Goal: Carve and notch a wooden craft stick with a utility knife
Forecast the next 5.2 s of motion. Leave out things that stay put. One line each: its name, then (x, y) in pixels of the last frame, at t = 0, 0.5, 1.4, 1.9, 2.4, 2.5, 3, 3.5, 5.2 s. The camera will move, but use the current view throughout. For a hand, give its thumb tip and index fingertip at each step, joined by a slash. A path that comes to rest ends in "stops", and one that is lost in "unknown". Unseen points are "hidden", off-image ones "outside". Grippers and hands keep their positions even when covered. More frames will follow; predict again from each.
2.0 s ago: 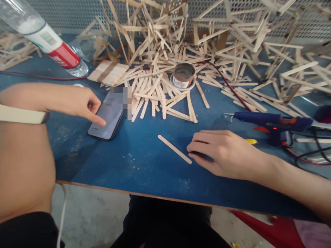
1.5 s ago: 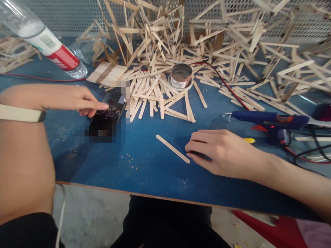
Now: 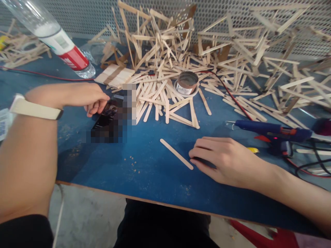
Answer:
left hand: (102, 102)/(99, 111) (117, 94)/(99, 113) (103, 99)/(99, 112) (104, 100)/(99, 112) (95, 108)/(97, 113) (95, 108)/(97, 113) (96, 108)/(97, 113) (106, 105)/(97, 113) (117, 100)/(106, 105)

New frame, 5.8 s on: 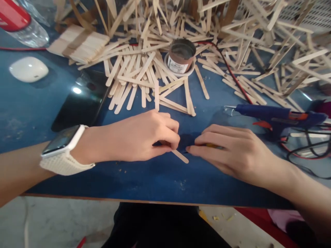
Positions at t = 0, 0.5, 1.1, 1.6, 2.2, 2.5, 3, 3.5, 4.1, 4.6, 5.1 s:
yellow utility knife: (211, 145) (188, 151) (206, 148) (209, 143) (213, 143) (185, 153) (187, 152) (188, 152) (187, 153) (186, 153) (184, 153)
left hand: (171, 146)/(169, 155) (172, 146)/(171, 153) (172, 146)/(171, 153) (171, 146)/(176, 156) (170, 148)/(172, 158) (170, 148)/(171, 158) (171, 147)/(171, 158) (173, 146)/(175, 156) (175, 147)/(174, 156) (173, 148)/(175, 158) (174, 148)/(177, 158)
right hand: (203, 151)/(190, 151) (199, 150)/(193, 150) (204, 150)/(195, 153) (206, 151)/(195, 153) (198, 152)/(197, 154) (196, 148)/(200, 154) (200, 149)/(199, 152) (202, 150)/(201, 154) (195, 152)/(196, 156) (196, 152)/(199, 158) (190, 153)/(192, 158)

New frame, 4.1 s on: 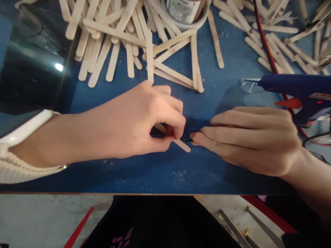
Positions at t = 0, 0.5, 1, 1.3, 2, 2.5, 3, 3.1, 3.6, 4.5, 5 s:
yellow utility knife: (188, 141) (187, 141) (184, 141) (258, 115) (261, 116) (260, 116) (261, 116) (259, 116) (181, 141) (287, 112) (273, 109)
right hand: (199, 139)/(200, 144) (201, 140)/(204, 147) (193, 141)/(194, 146) (192, 138)/(191, 145) (197, 140)/(191, 150) (196, 142)/(195, 152) (193, 143)/(192, 150) (193, 145)/(196, 153) (191, 138)/(202, 152) (194, 142)/(201, 152) (191, 140)/(200, 149)

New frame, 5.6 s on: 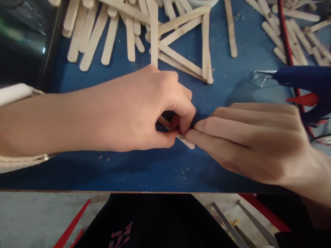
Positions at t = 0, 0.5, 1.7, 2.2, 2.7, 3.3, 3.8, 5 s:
yellow utility knife: (183, 138) (184, 138) (187, 137) (187, 137) (186, 137) (187, 137) (204, 134) (242, 134)
left hand: (172, 131)/(177, 141) (173, 130)/(177, 139) (172, 131)/(177, 139) (173, 128)/(181, 138) (173, 130)/(179, 138) (172, 129)/(175, 138) (174, 129)/(178, 139) (180, 129)/(175, 140)
right hand: (196, 134)/(203, 146) (197, 134)/(195, 142) (197, 135)/(200, 143) unknown

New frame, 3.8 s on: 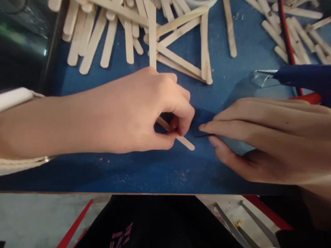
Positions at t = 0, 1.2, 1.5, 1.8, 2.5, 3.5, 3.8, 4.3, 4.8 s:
yellow utility knife: (204, 135) (242, 135) (243, 135) (243, 137) (241, 139) (283, 111) (285, 111) (281, 112) (285, 112)
right hand: (216, 137)/(200, 142) (214, 137)/(195, 147) (213, 134)/(197, 144) (207, 133)/(198, 143) (204, 134)/(201, 149) (201, 136)/(191, 142) (202, 140)/(194, 147) (201, 142)/(193, 148) (203, 138)/(194, 148)

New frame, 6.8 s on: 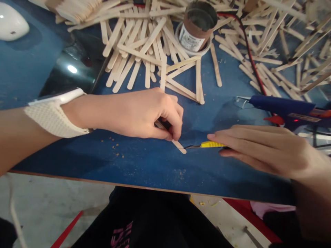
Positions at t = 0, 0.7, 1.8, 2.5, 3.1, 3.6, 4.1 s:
yellow utility knife: (213, 145) (219, 143) (217, 137) stops
right hand: (225, 150)/(210, 137) (222, 146)/(217, 138) (221, 139)/(205, 134) (224, 140)/(206, 136) (229, 139)/(207, 131) (225, 138)/(205, 132) (225, 137)/(205, 132)

